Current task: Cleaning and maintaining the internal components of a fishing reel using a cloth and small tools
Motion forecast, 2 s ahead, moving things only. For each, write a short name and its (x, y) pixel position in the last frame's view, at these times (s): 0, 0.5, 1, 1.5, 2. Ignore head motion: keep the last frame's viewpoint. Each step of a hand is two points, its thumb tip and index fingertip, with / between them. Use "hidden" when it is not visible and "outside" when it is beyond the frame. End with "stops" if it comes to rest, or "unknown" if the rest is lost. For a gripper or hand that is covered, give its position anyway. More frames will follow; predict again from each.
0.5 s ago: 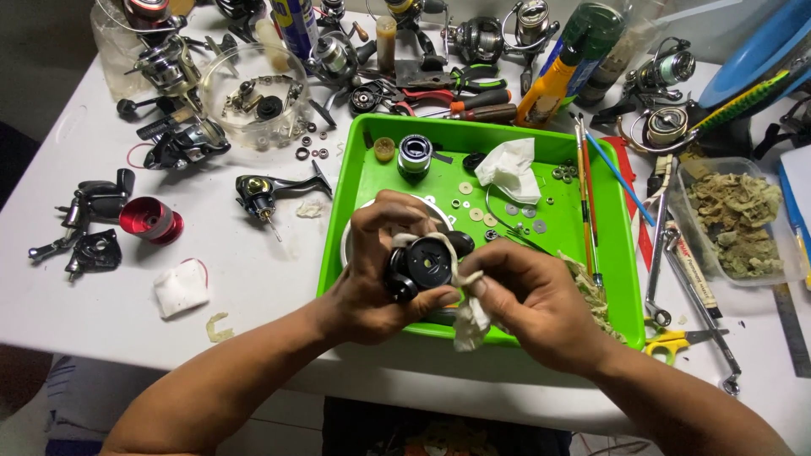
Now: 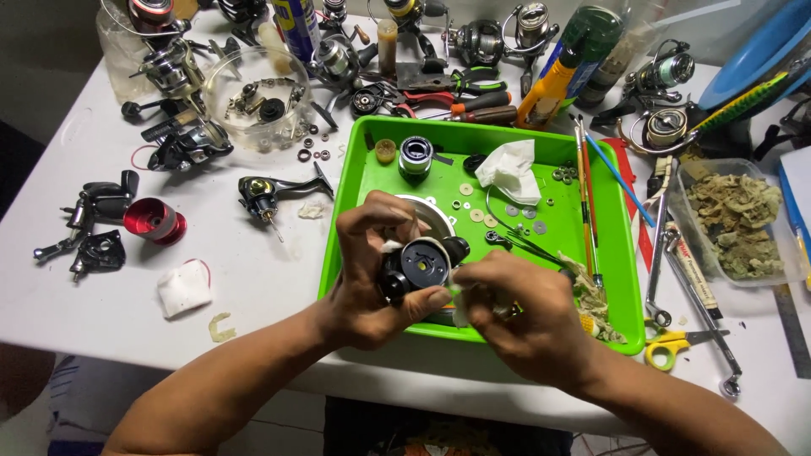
black fishing reel rotor: (423, 266) (414, 272) (403, 252) (419, 277) (424, 281)
off-white cleaning cloth: (466, 296) (465, 304) (468, 332) (550, 240) (481, 256)
left hand: (439, 292)/(397, 218) (431, 295)/(404, 223) (412, 266)/(395, 192) (422, 295)/(423, 197) (437, 303)/(434, 203)
right hand: (466, 298)/(457, 282) (469, 296)/(454, 288) (501, 334)/(501, 353) (557, 202)/(562, 205) (501, 275)/(491, 258)

